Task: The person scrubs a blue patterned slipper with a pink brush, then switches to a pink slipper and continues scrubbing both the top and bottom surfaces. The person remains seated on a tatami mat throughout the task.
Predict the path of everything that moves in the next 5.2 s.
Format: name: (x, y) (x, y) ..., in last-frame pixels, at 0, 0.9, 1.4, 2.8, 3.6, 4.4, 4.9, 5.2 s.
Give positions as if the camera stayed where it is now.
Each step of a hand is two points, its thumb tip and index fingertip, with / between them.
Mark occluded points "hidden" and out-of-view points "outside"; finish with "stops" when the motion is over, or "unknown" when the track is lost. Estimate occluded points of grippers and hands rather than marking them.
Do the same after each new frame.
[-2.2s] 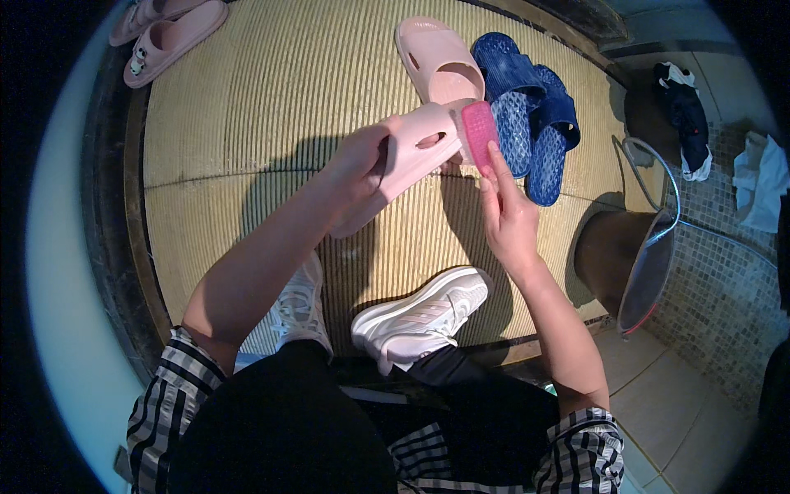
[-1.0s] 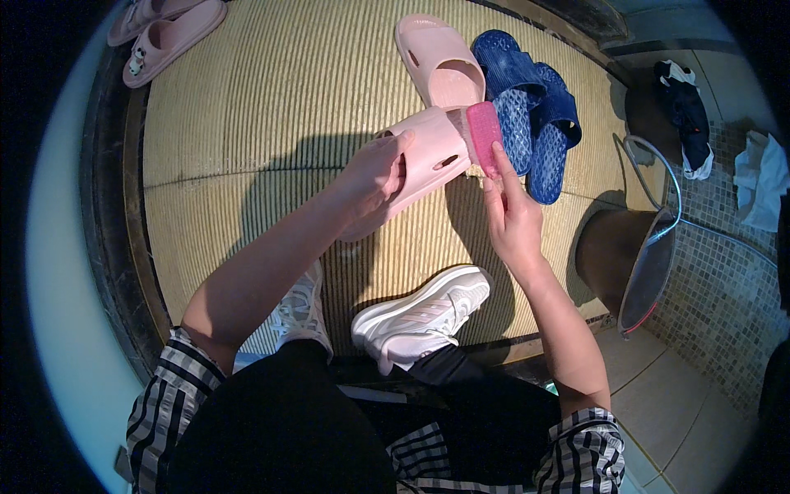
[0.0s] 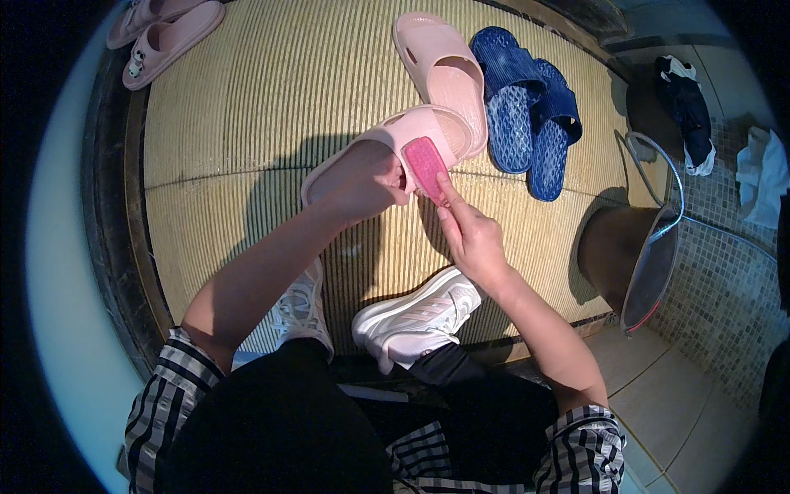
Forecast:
pink slide slipper: (390, 151) (389, 151) (388, 152) (395, 167) (397, 170) (399, 169) (398, 165) (400, 163)
pink scrubbing brush: (427, 168) (431, 168) (423, 173) (424, 167) (477, 140) (446, 149) (461, 160) (452, 165)
left hand: (409, 199)/(417, 179) (402, 198)/(415, 178) (399, 192)/(409, 171) (418, 220)/(426, 187) (415, 229)/(436, 188) (415, 220)/(432, 191) (418, 210)/(427, 184) (426, 204)/(432, 178)
right hand: (439, 213)/(443, 174) (439, 213)/(444, 175) (433, 216)/(438, 176) (437, 211)/(440, 170) (481, 181)/(485, 146) (456, 190)/(458, 153) (462, 199)/(472, 164) (454, 203)/(464, 166)

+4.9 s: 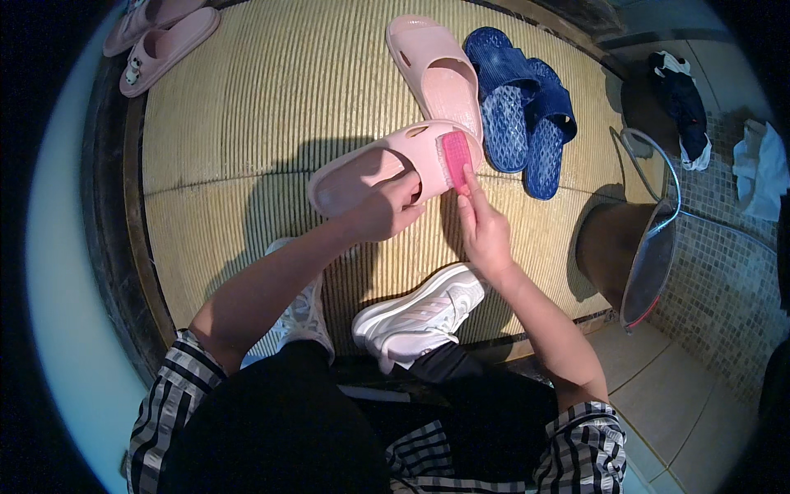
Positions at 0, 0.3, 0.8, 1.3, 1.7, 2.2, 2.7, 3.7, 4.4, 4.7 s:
pink scrubbing brush: (457, 161) (448, 166) (454, 171) (430, 181) (431, 178) (412, 176) (418, 170) (449, 154) (428, 144) (421, 176)
right hand: (459, 199)/(467, 164) (451, 203)/(460, 167) (449, 211)/(461, 174) (432, 222)/(444, 182) (434, 220)/(445, 180) (421, 219)/(426, 179) (426, 212)/(430, 172) (448, 197)/(455, 159) (440, 182)/(442, 148) (429, 219)/(435, 179)

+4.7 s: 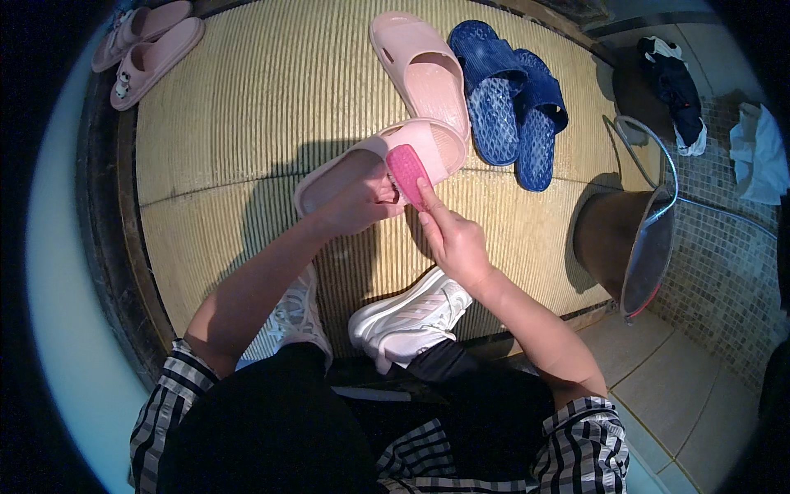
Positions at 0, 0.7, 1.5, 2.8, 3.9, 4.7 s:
pink scrubbing brush: (409, 174) (470, 140) (405, 184) (414, 175) (442, 136) (399, 146)
left hand: (398, 214)/(410, 172) (398, 210)/(407, 181) (403, 202)/(414, 163) (410, 200)/(420, 189) (407, 199)/(414, 172) (400, 200)/(414, 177)
right hand: (419, 216)/(422, 176) (472, 174)/(484, 144) (417, 224)/(419, 187) (423, 216)/(428, 177) (439, 176)/(449, 140) (417, 186)/(415, 150)

